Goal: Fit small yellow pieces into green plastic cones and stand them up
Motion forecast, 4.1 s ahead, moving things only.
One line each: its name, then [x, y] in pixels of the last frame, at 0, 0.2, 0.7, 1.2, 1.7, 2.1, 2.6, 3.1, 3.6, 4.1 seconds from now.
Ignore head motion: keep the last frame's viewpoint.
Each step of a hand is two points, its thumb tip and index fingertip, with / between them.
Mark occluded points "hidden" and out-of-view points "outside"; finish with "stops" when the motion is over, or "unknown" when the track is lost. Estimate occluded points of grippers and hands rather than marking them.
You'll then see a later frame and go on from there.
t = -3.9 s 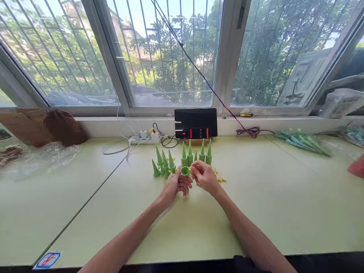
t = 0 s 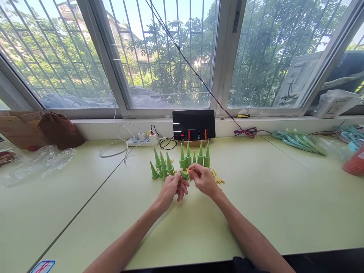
left hand: [183, 171]/[188, 187] [184, 171]/[188, 186] [184, 170]/[189, 185] [186, 171]/[190, 186] [186, 173]/[189, 187] [189, 176]/[190, 188] [190, 178]/[188, 189] [190, 180]/[186, 190] [187, 179]/[185, 186] [185, 177]/[183, 184]

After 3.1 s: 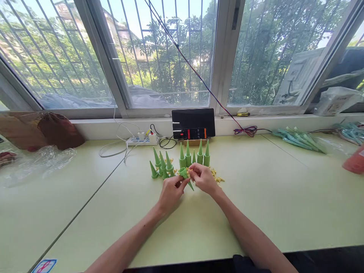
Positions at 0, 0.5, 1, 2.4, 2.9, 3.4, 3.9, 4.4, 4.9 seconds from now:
left hand: [190, 179]/[186, 189] [188, 178]/[185, 185] [185, 176]/[184, 183] [182, 168]/[192, 184] [187, 173]/[190, 185] [190, 179]/[187, 186] [189, 181]/[187, 184] [189, 179]/[185, 184] [182, 170]/[183, 179]

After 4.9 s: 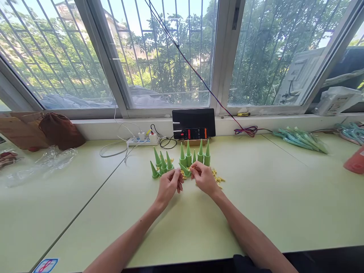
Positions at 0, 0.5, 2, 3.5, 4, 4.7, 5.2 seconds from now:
left hand: [182, 169]/[183, 179] [184, 169]/[187, 185] [191, 177]/[187, 188] [190, 179]/[187, 185] [186, 171]/[188, 178] [181, 169]/[191, 185] [180, 169]/[189, 181]

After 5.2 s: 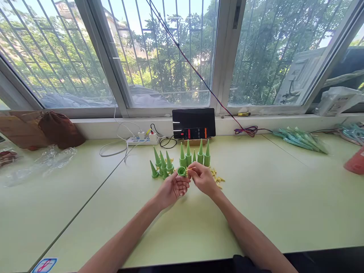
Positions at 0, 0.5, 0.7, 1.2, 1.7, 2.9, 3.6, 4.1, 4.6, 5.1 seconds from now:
left hand: [179, 169]/[188, 181] [181, 169]/[189, 179] [182, 169]/[188, 181] [185, 172]/[187, 183] [188, 176]/[185, 183] [188, 183]/[186, 184] [178, 167]/[187, 184] [186, 171]/[192, 185] [191, 180]/[186, 189] [189, 178]/[185, 188]

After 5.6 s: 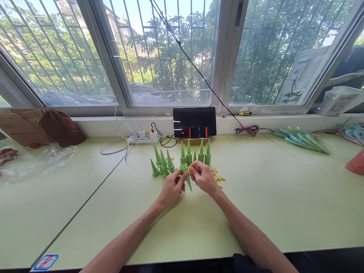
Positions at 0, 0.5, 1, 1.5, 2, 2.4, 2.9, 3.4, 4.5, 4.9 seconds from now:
green plastic cone: [186, 174] [185, 170] [188, 165] [184, 171] [185, 174] [184, 170] [185, 170] [187, 168] [187, 175] [187, 175]
left hand: [188, 174]/[185, 183] [184, 175]/[186, 177] [186, 172]/[185, 172] [180, 165]/[188, 184] [183, 168]/[188, 181] [186, 173]/[184, 182] [186, 177]/[184, 182] [185, 168]/[187, 179] [191, 177]/[188, 185] [191, 177]/[187, 184]

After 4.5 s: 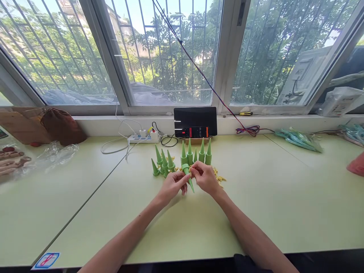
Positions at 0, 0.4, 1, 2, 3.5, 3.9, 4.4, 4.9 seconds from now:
small yellow valve piece: [191, 170] [190, 169] [188, 171] [186, 178] hidden hidden [186, 172] [186, 172]
small yellow plug piece: hidden hidden hidden hidden [194, 173] [193, 167] [189, 167] [187, 169]
left hand: [192, 176]/[188, 185] [192, 177]/[188, 184] [189, 172]/[190, 180] [191, 179]/[185, 180] [189, 175]/[191, 172] [185, 173]/[190, 173] [187, 172]/[186, 170] [186, 171]/[187, 173]
right hand: [191, 169]/[193, 174] [190, 169]/[192, 174] [191, 165]/[191, 173] [198, 162]/[198, 166] [196, 174]/[195, 177] [195, 167]/[193, 169] [192, 168]/[190, 170] [190, 169]/[187, 170]

